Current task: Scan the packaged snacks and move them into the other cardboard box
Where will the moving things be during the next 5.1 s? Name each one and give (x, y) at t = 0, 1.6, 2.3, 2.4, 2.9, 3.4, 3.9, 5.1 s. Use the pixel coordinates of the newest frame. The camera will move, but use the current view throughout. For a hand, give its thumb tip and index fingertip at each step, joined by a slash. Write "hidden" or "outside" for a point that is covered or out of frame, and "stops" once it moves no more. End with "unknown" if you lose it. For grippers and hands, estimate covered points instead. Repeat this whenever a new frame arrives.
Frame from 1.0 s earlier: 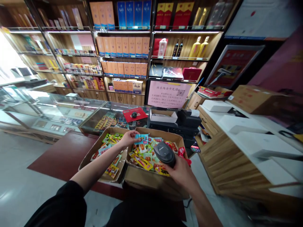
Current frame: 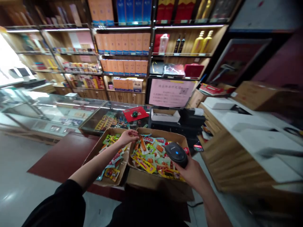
black handheld barcode scanner: (176, 153) (205, 182) (168, 155) (166, 154) (145, 147) (153, 148) (193, 177) (207, 183)
red snack packet: (186, 151) (181, 155) (149, 137) (148, 138) (117, 133) (118, 138) (118, 142) (118, 142)
left hand: (141, 138)/(138, 134) (182, 158)/(180, 153) (149, 139)/(145, 136) (147, 139)/(142, 136) (114, 135)/(112, 133) (131, 132)/(129, 131) (170, 147)/(168, 143) (176, 149)/(172, 145)
right hand: (175, 161)/(176, 157) (202, 190)/(201, 183) (169, 164)/(169, 157) (167, 163)/(166, 158) (146, 154)/(146, 150) (152, 156)/(154, 151) (190, 184)/(191, 178) (207, 192)/(204, 185)

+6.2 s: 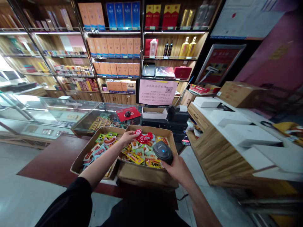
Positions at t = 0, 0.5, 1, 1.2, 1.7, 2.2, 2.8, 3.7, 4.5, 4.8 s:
black handheld barcode scanner: (163, 152) (164, 153) (165, 156) (167, 157) (168, 156) (154, 150) (148, 143) (183, 165) (173, 159) (157, 150)
red snack packet: (144, 137) (145, 140) (145, 142) (146, 142) (146, 141) (142, 139) (103, 147) stops
small yellow snack packet: hidden hidden hidden hidden hidden hidden hidden (164, 142) (155, 136) (142, 134)
left hand: (140, 133)/(138, 134) (142, 137)/(137, 137) (143, 140)/(138, 139) (145, 141)/(139, 140) (144, 140)/(139, 140) (137, 135)/(133, 135) (93, 131)/(93, 133) (163, 145)/(167, 143) (155, 138)/(154, 137) (142, 136)/(141, 135)
right hand: (163, 160)/(162, 151) (164, 161)/(164, 153) (166, 164)/(164, 156) (167, 165)/(166, 157) (168, 164)/(167, 157) (154, 158)/(155, 153) (145, 149)/(149, 149) (181, 171)/(181, 167) (173, 166)/(172, 161) (156, 157)/(156, 151)

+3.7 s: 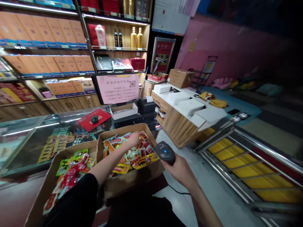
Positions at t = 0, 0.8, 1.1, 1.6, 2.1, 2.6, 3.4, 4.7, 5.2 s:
black handheld barcode scanner: (165, 153) (156, 151) (140, 150) (137, 147) (141, 147) (134, 150) (136, 148) (147, 153) (139, 151)
small yellow snack packet: (143, 136) (133, 135) (119, 140) (118, 144) (121, 142) (108, 146) hidden hidden hidden
light blue snack packet: hidden hidden hidden hidden hidden hidden hidden (117, 137) (112, 143)
left hand: (143, 140)/(145, 136) (133, 137)/(132, 136) (120, 143)/(118, 141) (120, 143)/(118, 138) (124, 144)/(117, 143) (110, 147)/(105, 146) (92, 155)/(88, 153) (120, 136)/(116, 135) (118, 148)/(118, 145)
right hand: (165, 159)/(164, 155) (158, 158)/(155, 153) (141, 157)/(139, 151) (139, 155)/(138, 149) (142, 155)/(141, 149) (136, 157)/(135, 153) (135, 155)/(137, 151) (148, 160)/(146, 153) (139, 158)/(138, 153)

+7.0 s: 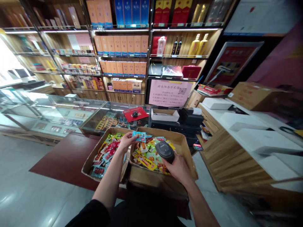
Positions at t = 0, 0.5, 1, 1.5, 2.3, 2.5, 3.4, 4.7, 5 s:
black handheld barcode scanner: (165, 151) (169, 149) (181, 155) (183, 156) (170, 153) (171, 153) (165, 147) (178, 153) hidden
light blue snack packet: (139, 136) (109, 148) (109, 148) (109, 148) (109, 148) (109, 148) hidden hidden hidden
lime green snack packet: hidden hidden hidden (162, 140) (155, 137) (156, 138) hidden hidden hidden
long yellow snack packet: hidden hidden hidden hidden hidden hidden hidden (150, 144) (155, 130)
left hand: (139, 135)/(136, 134) (113, 135)/(111, 135) (155, 144)/(158, 140) (161, 145)/(161, 141) (156, 137)/(153, 136) (156, 137)/(152, 136) (117, 134)/(116, 135) (154, 146)/(151, 144) (158, 132)/(156, 130)
right hand: (164, 157)/(165, 154) (165, 154)/(169, 156) (178, 160)/(182, 155) (180, 161)/(181, 157) (170, 161)/(171, 154) (170, 161)/(172, 155) (164, 153)/(167, 151) (177, 158)/(178, 154) unknown

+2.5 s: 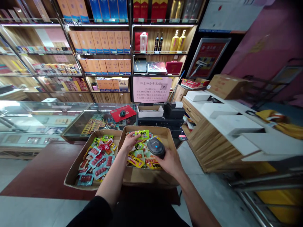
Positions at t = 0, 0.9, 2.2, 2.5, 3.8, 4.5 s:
black handheld barcode scanner: (156, 148) (151, 143) (163, 146) hidden (152, 141) (157, 144)
long yellow snack packet: hidden hidden (138, 140) (141, 127) (111, 134) (99, 153)
left hand: (142, 134)/(139, 133) (100, 137)/(100, 138) (142, 143)/(138, 141) (143, 130)/(141, 127) (114, 135)/(114, 132) (132, 143)/(133, 139)
right hand: (156, 155)/(157, 150) (150, 149)/(153, 147) (162, 151)/(163, 147) unknown

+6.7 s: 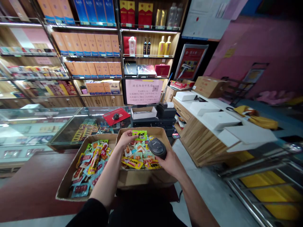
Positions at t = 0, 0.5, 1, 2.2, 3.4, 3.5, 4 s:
black handheld barcode scanner: (157, 148) (153, 143) (158, 145) (162, 147) (164, 147) stops
long yellow snack packet: hidden hidden hidden (140, 132) (142, 140) stops
left hand: (141, 137)/(135, 135) (97, 140)/(94, 142) (137, 144)/(135, 143) (131, 126)/(133, 126) unknown
right hand: (156, 155)/(157, 148) (151, 149)/(154, 147) (157, 151)/(158, 146) (160, 153)/(161, 147) (162, 153)/(163, 150) stops

